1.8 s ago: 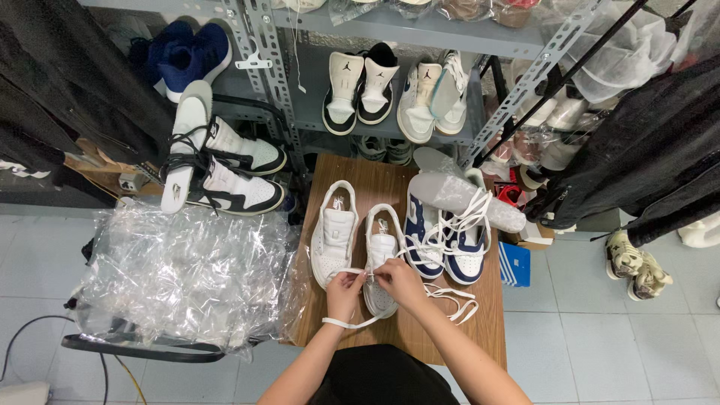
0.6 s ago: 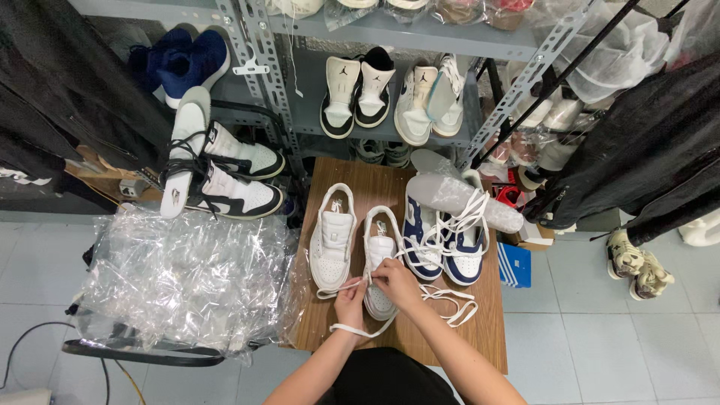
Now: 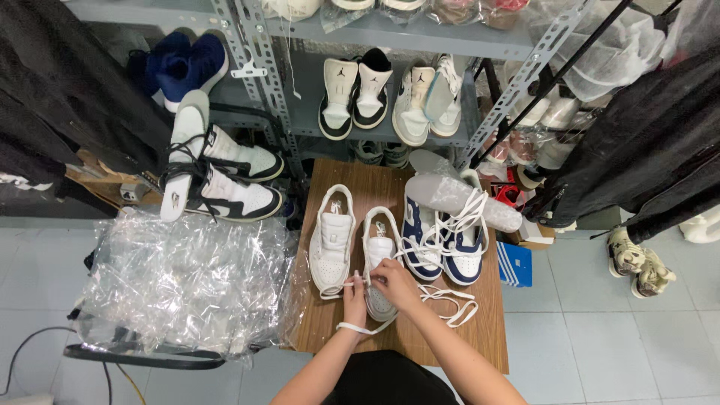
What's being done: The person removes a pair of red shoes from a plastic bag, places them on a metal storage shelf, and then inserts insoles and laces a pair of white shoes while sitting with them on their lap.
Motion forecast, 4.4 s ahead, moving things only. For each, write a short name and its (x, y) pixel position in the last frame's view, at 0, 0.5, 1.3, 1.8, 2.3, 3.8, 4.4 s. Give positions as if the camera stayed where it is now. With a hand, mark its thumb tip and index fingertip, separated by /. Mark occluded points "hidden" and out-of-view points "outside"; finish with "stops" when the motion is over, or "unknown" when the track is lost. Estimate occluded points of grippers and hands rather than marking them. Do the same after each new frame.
flat white shoelace: (360, 282) (362, 281) (406, 257) (401, 260) (398, 273) (410, 263) (397, 269)
left hand: (359, 276)/(361, 275) (369, 274)/(363, 279) (357, 280)/(355, 261) (369, 235)/(382, 235) (335, 237)/(348, 237) (402, 252)/(408, 259) (383, 245)/(393, 250)
right hand: (374, 282)/(373, 274) (376, 281)/(377, 277) (467, 209)/(473, 202) (425, 244)/(424, 224) (434, 254)/(441, 250) (450, 228)/(462, 178) (413, 271)/(437, 224)

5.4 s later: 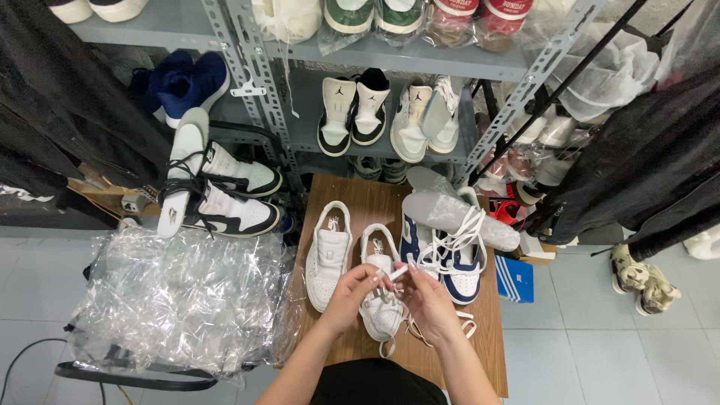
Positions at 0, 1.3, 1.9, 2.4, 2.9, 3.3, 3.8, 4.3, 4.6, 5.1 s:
white low-top sneaker: (380, 281) (380, 281) (380, 281) (380, 281) (380, 281) (382, 281) (384, 285) (392, 299) (387, 295) (384, 295)
flat white shoelace: (389, 282) (382, 294) (381, 281) (380, 271) (384, 269) (384, 259) (364, 227) (277, 180) (351, 159) (393, 180)
left hand: (378, 276)/(382, 286) (377, 283)/(373, 258) (365, 231)/(370, 226) (371, 177)/(372, 183) (389, 180)/(389, 181) (387, 176)/(383, 172) (318, 112)/(324, 116) (148, 10)/(153, 16) (292, 6)/(296, 13) (388, 63)/(388, 66)
right hand: (415, 269)/(397, 269) (389, 281)/(386, 276) (420, 285)/(416, 279) (398, 330)/(396, 327) (402, 323)/(403, 322) (387, 327)/(391, 334) (386, 330)/(389, 330) (409, 347)/(414, 346) (395, 341)/(402, 347) (386, 319)/(391, 318)

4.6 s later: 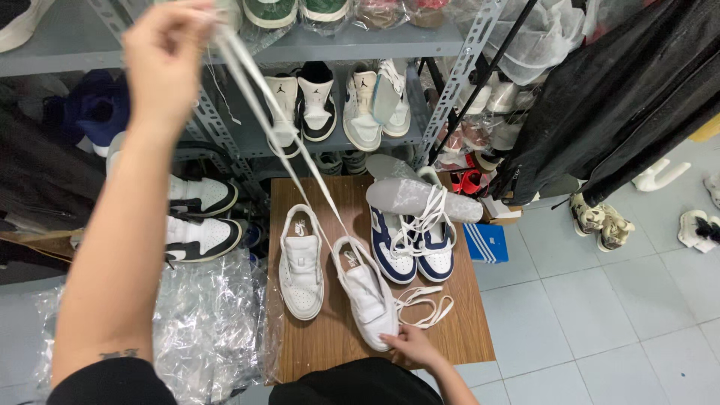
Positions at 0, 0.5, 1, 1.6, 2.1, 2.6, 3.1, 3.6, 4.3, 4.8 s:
flat white shoelace: (302, 169) (349, 182) (333, 195) (357, 189) (353, 249) (352, 256) (355, 255) (356, 265) (360, 287) (356, 304)
left hand: (203, 16)/(210, 23) (311, 70)/(313, 73) (287, 68)/(290, 68) (366, 69)/(374, 60) (350, 276)/(342, 268) (355, 296)/(349, 290) (355, 287)/(347, 283) (360, 275)/(360, 272) (309, 290)/(304, 290) (255, 305)/(249, 294)
right hand: (382, 337)/(391, 342) (370, 318)/(375, 316) (367, 309)/(370, 310) (349, 302)/(351, 295) (355, 285)/(355, 283) (364, 278)/(363, 270) (366, 259)/(362, 255) (364, 273)/(363, 265) (414, 253)/(420, 272) (448, 262)/(462, 245)

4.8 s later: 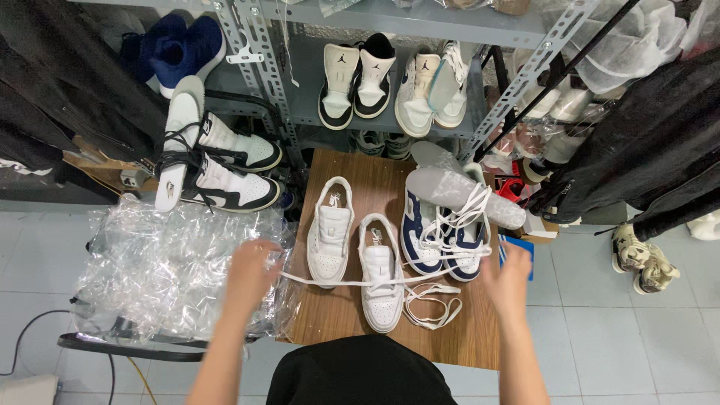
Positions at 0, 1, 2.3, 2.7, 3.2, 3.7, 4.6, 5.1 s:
white low-top sneaker: (380, 273) (373, 270) (378, 271) (378, 271) (378, 271) (377, 267) (374, 254) (373, 254)
flat white shoelace: (380, 282) (371, 282) (379, 294) (371, 295) (359, 295) (357, 282) (354, 269) (370, 275)
left hand: (284, 263)/(280, 252) (355, 267)/(351, 265) (333, 281)/(335, 296) (299, 298)/(296, 306) (287, 296)/(282, 294) (377, 325)/(361, 298) (373, 299)/(359, 292) (377, 268)/(379, 263)
right hand: (480, 260)/(499, 246) (388, 283)/(396, 282) (438, 307)/(450, 315) (427, 287)/(423, 289) (410, 289)/(407, 283) (406, 277)/(405, 275) (417, 277)/(419, 275) (393, 266)/(395, 268)

